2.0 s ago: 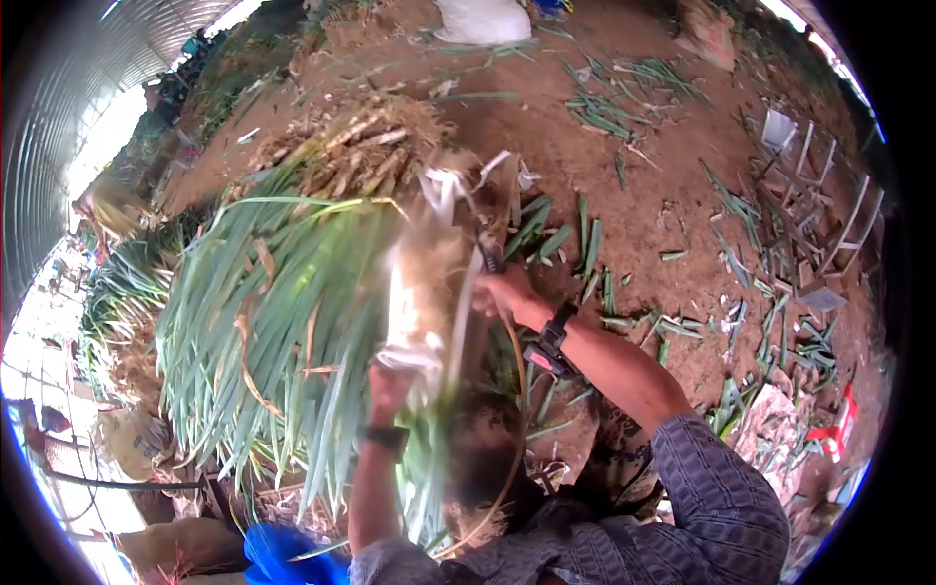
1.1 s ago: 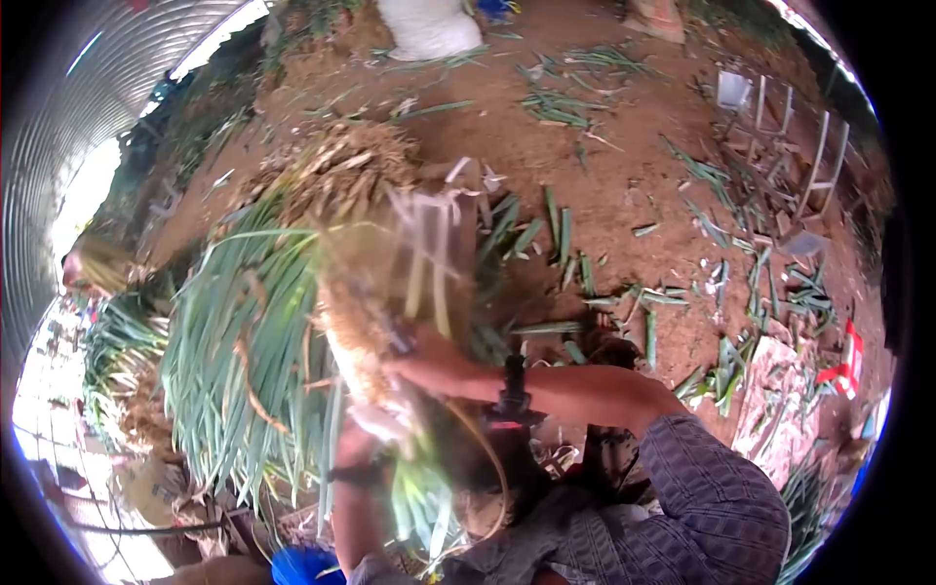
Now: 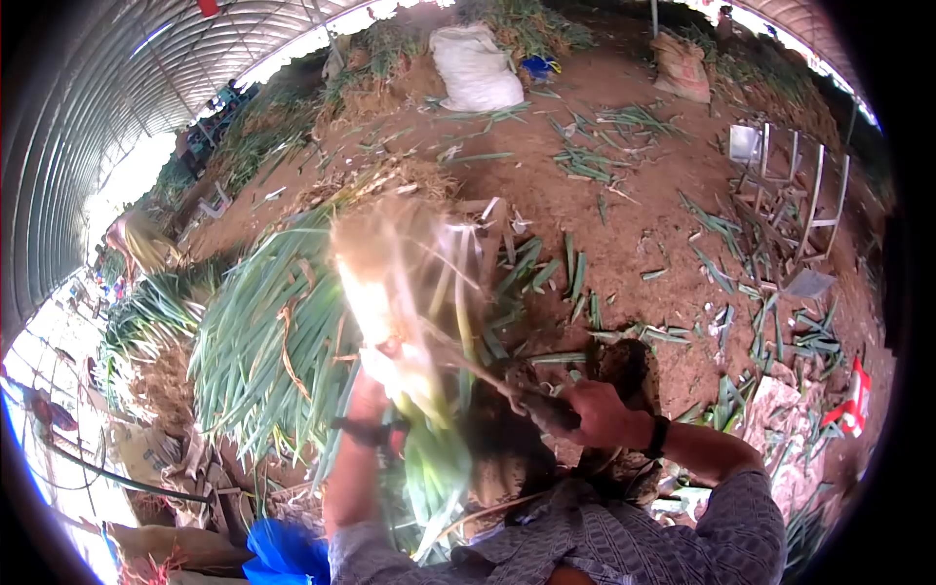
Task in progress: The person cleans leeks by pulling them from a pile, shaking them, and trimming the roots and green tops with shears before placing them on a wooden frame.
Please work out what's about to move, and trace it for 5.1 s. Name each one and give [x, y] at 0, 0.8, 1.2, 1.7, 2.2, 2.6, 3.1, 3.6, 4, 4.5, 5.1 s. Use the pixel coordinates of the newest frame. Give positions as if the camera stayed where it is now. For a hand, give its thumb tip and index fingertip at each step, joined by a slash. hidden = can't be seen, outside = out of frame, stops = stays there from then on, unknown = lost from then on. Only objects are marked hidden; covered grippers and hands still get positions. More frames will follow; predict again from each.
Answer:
dark-handled knife: [515, 393] [649, 316] [645, 362] [668, 306] [531, 264] [499, 293] [506, 291] [491, 314] [512, 285] [513, 276] [535, 276]
tied bundle of leeks: [409, 380] [405, 63] [639, 48] [706, 321] [695, 321] stops
withered tan leek leaf: hidden hidden hidden hidden [412, 259] [339, 271] [345, 278] [330, 268] [383, 316] [227, 219] hidden
left hand: [393, 345]/[404, 333] outside outside [666, 266]/[664, 277] [559, 290]/[554, 285] [416, 318]/[414, 311] [462, 302]/[453, 297] [394, 299]/[371, 300] [353, 289]/[353, 289] [194, 190]/[180, 175] [439, 265]/[443, 246]
right hand: [550, 426]/[554, 394] [631, 373]/[630, 357] [651, 436]/[658, 419] [661, 334]/[650, 337] [536, 322]/[538, 285] [508, 318]/[516, 317] [519, 316]/[523, 313] [512, 336]/[517, 338] [516, 308]/[525, 310] [515, 300]/[521, 307] [537, 287]/[527, 291]

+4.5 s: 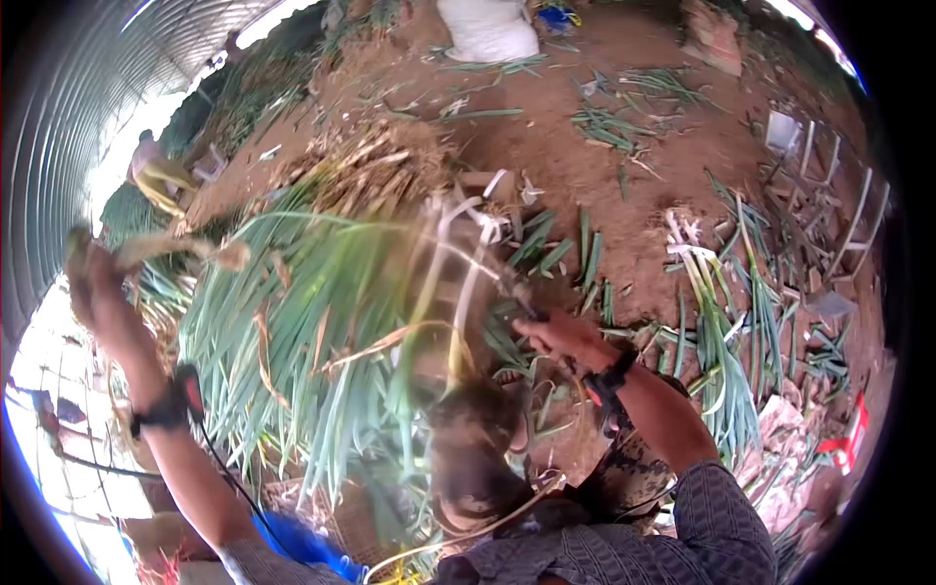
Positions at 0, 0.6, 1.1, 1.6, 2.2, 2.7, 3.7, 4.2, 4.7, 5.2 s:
dark-handled knife: [515, 292] [542, 301] [527, 345] [545, 306] [506, 293] [487, 312] [506, 295] [481, 302] [456, 324] [461, 307]
thin scraggly leek: hidden hidden [516, 93] [460, 108] [453, 121] stops
single leek: hidden hidden hidden [414, 285] [445, 324] [437, 343] [430, 314] stops
left hand: [100, 251]/[89, 228] [430, 256]/[436, 232] [473, 78]/[472, 58] [444, 274]/[431, 265] [458, 325]/[435, 310] [452, 340]/[428, 329] [435, 259]/[423, 242] [394, 265]/[378, 247] [408, 307]/[386, 287] [405, 294]/[392, 275]
right hand: [514, 326]/[522, 330] [543, 322]/[530, 317] [534, 372]/[533, 369] [543, 332]/[549, 326] [521, 335]/[539, 328] [510, 343]/[525, 336] [514, 326]/[527, 321] [489, 333]/[503, 333] [475, 350]/[492, 339] [475, 337]/[488, 331]

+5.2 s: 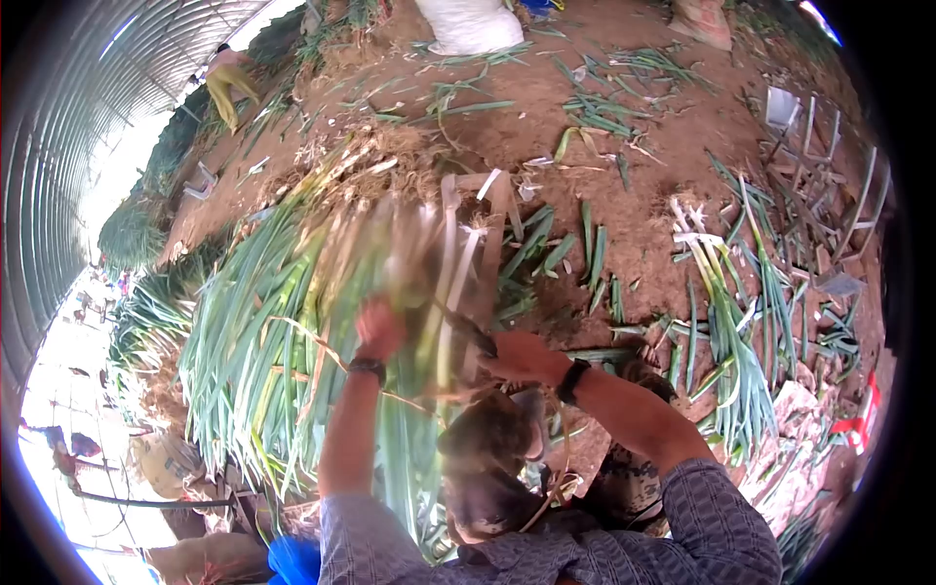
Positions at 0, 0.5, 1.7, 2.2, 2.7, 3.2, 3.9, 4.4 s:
dark-handled knife: [464, 328] [472, 319] [469, 324] [454, 340] [502, 293] [508, 280] [451, 261] [450, 252]
single leek: [389, 325] [410, 319] [419, 367] [411, 374] [427, 332] [434, 326] [438, 333] [428, 326]
left hand: [404, 315]/[388, 295] [418, 309]/[405, 308] [428, 372]/[417, 366] [409, 378]/[414, 376] [433, 311]/[420, 297] [464, 329]/[445, 307] [445, 330]/[440, 323] [385, 296]/[372, 286]
right hand: [481, 359]/[495, 350] [489, 357]/[510, 350] [484, 361]/[506, 353] [486, 368]/[511, 366] [506, 329]/[520, 338] [516, 313]/[533, 318] [469, 290]/[492, 294] [461, 298]/[485, 303]

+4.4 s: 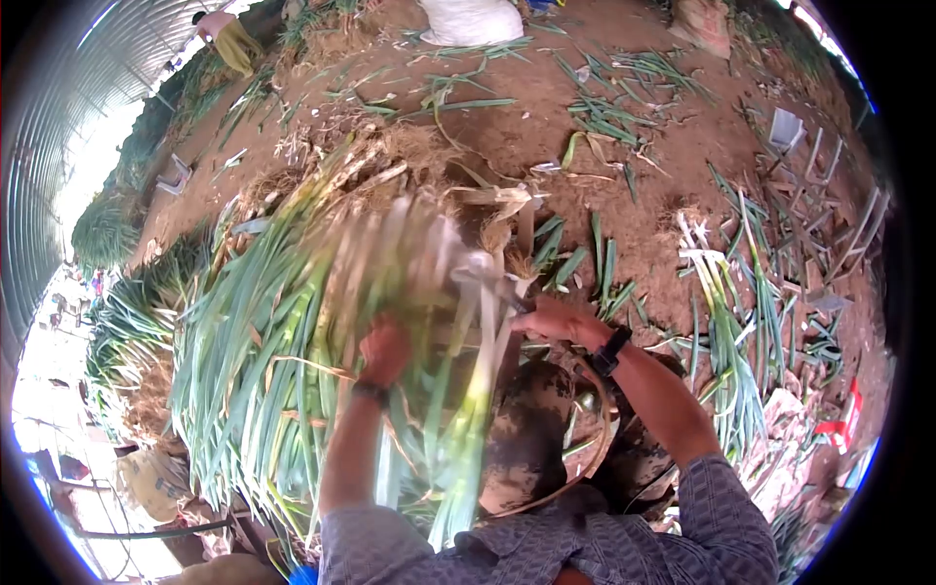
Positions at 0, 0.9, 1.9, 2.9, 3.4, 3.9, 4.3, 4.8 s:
dark-handled knife: [497, 292] [480, 337] [467, 384] [471, 367] [468, 338] [479, 343] [477, 329] [479, 331]
single leek: hidden [381, 356] [382, 373] [387, 354] [413, 379] [418, 379] [418, 376] [412, 382]
left hand: [407, 329]/[390, 317] [401, 369]/[387, 362] [405, 387]/[388, 383] [382, 353]/[386, 351] [404, 388]/[410, 387] [423, 389]/[412, 400] [427, 394]/[410, 406] [425, 402]/[413, 410]
right hand: [511, 346]/[536, 349] [510, 375]/[531, 366] [515, 406]/[525, 393] [503, 390]/[511, 371] [491, 369]/[507, 355] [508, 368]/[531, 361] [508, 362]/[525, 355] [508, 370]/[518, 360]

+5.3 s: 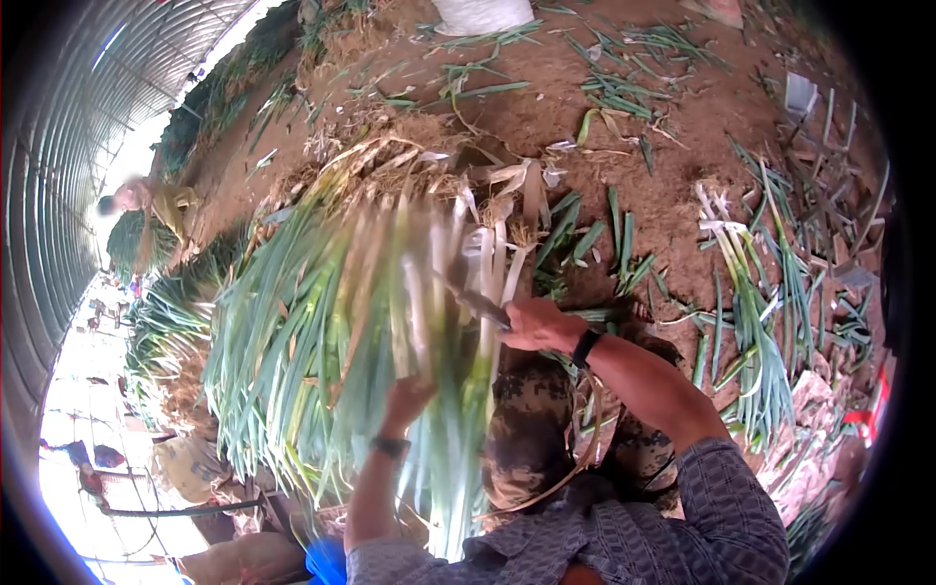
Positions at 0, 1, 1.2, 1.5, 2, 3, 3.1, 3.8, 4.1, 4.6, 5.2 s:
dark-handled knife: [474, 303] [449, 335] [451, 348] [454, 335] [460, 308] [464, 292] [462, 305] [479, 301] [483, 294] [468, 296] [475, 279]
single leek: [423, 358] [426, 322] [426, 322] [426, 322] [426, 322] [426, 322] [426, 322] [426, 322] [426, 322] hidden hidden
single leek: [398, 344] [388, 363] [386, 358] [394, 358] [395, 360] [402, 365] [401, 365] [463, 357] [440, 340] stops
left hand: [437, 387]/[426, 387] [383, 366]/[401, 371] [384, 362]/[400, 366] [393, 363]/[404, 366] [397, 365]/[409, 368] [410, 377]/[420, 379] [412, 379]/[419, 380] [473, 369]/[472, 364] [444, 347]/[440, 337] [432, 329]/[420, 321] [400, 320]/[409, 316]
right hand: [508, 335]/[516, 327] [490, 361]/[500, 345] [495, 367]/[503, 348] [492, 357]/[504, 341] [491, 339]/[501, 325] [492, 331]/[503, 322] [490, 337]/[507, 325] [506, 337]/[538, 331] [510, 330]/[540, 325] [500, 342]/[525, 335] [501, 326]/[518, 318]

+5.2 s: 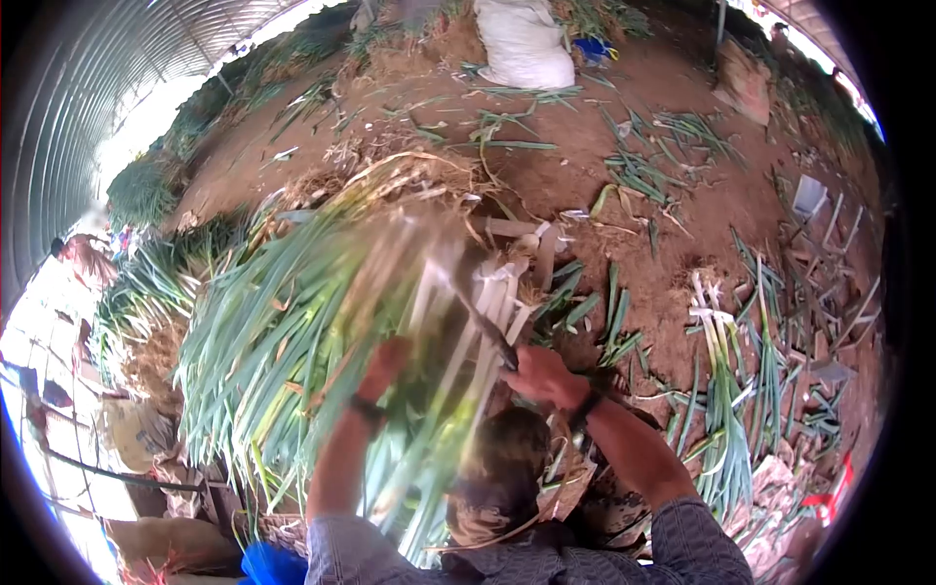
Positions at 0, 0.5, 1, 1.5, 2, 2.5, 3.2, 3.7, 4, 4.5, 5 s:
dark-handled knife: [484, 326] [485, 341] [486, 341] [483, 341] [486, 343] [478, 349] [480, 344] [479, 357] [475, 354] [479, 344] [483, 346]
single leek: hidden [396, 360] [405, 343] [411, 347] [406, 346] [404, 335] [408, 332] [414, 342] [408, 345] [416, 342] [421, 338]
left hand: [398, 349]/[406, 347] [415, 389]/[401, 384] [426, 331]/[416, 336] [421, 340]/[410, 338] [404, 323]/[417, 335] [410, 322]/[406, 332] [415, 325]/[404, 334] [423, 329]/[412, 335] [417, 328]/[411, 338] [423, 331]/[413, 343] [429, 334]/[414, 337]

